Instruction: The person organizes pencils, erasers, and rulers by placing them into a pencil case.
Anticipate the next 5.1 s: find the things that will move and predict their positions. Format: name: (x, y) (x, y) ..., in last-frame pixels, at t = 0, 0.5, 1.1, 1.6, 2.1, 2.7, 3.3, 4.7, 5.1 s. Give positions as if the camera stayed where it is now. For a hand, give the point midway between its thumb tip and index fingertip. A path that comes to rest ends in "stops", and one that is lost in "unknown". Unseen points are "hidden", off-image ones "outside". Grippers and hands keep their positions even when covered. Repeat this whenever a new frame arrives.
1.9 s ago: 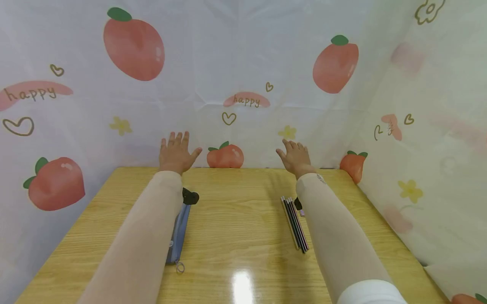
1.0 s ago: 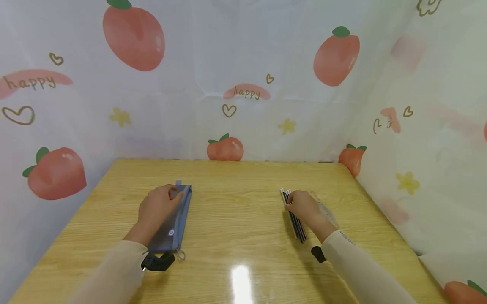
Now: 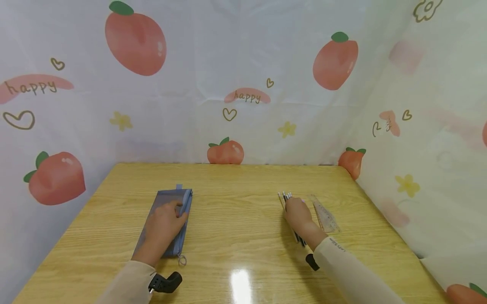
blue mesh pencil case: (167, 223) (171, 223) (183, 226) (193, 227) (201, 221) (208, 219) (213, 216) (219, 215) (214, 216)
yellow pencil: (287, 217) (284, 216) (273, 217) (261, 220) (248, 222) (236, 225) (232, 226) hidden hidden
left hand: (180, 210) (183, 210) (191, 212) (199, 211) (207, 210) (212, 209) (216, 211) stops
right hand: (286, 216) (283, 215) (272, 216) (258, 215) (245, 217) (233, 220) (228, 220) (227, 217) (266, 211)

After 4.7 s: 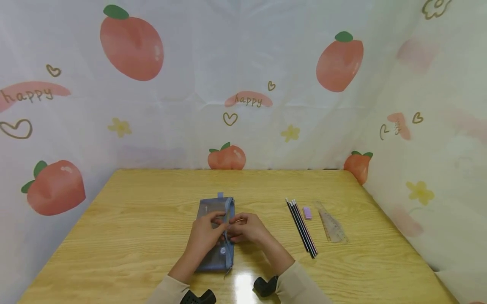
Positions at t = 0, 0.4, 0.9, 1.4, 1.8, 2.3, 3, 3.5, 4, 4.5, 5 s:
dark striped pencil: (297, 225) (297, 225) (297, 225) (293, 225) (291, 226) (283, 226) (257, 229) (242, 231) (238, 230) (234, 231) hidden
right hand: (228, 227) (269, 220) (294, 218) (290, 221) (285, 220) (277, 221) (252, 222) (238, 224) (234, 222) (230, 222) (227, 223)

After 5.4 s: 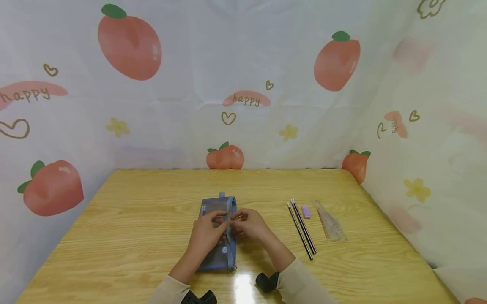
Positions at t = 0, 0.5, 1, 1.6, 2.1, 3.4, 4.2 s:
dark striped pencil: (299, 231) (299, 231) (298, 230) (292, 228) (284, 227) (258, 227) (243, 229)
right hand: (229, 223) (282, 218) (291, 219) (285, 218) (280, 216) (256, 215) (240, 217)

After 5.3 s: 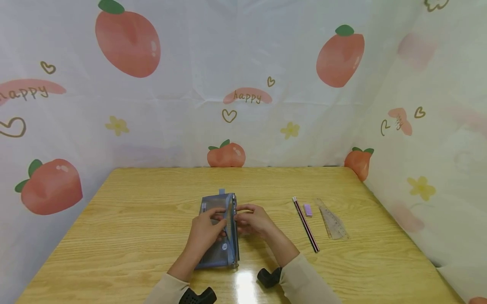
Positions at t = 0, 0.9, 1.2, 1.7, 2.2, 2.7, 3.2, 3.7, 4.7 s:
dark striped pencil: (304, 225) (304, 225) (304, 225) (304, 225) (304, 225) (304, 225) (302, 226) (291, 224) (267, 225)
right hand: (232, 215) (230, 214) (231, 214) (255, 210) (297, 212) (300, 219) (299, 222) (287, 220) (264, 219)

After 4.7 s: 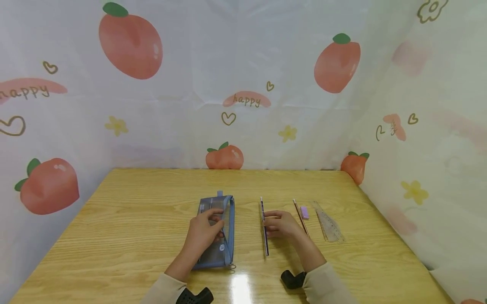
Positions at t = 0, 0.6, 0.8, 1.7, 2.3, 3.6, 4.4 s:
dark striped pencil: (265, 226) (252, 225) (247, 226) (239, 230) (236, 229) (231, 228) hidden
right hand: (262, 220) (249, 219) (244, 220) (235, 223) (232, 222) stops

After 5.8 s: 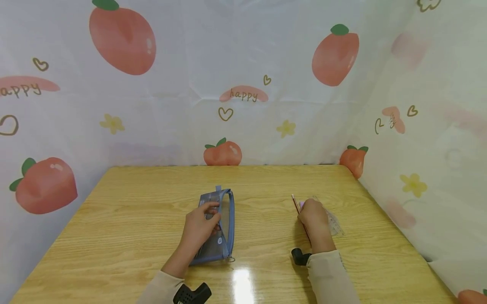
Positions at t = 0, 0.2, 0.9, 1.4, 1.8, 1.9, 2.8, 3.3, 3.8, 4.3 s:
red striped pencil: (302, 220) (300, 220) (286, 218) (273, 217) (263, 218) (258, 219) (242, 225) (237, 225) (233, 226) (232, 228)
right hand: (301, 219) (299, 220) (282, 213) (270, 213) (260, 215) (255, 216) (239, 220) (233, 220) (230, 221) (227, 221)

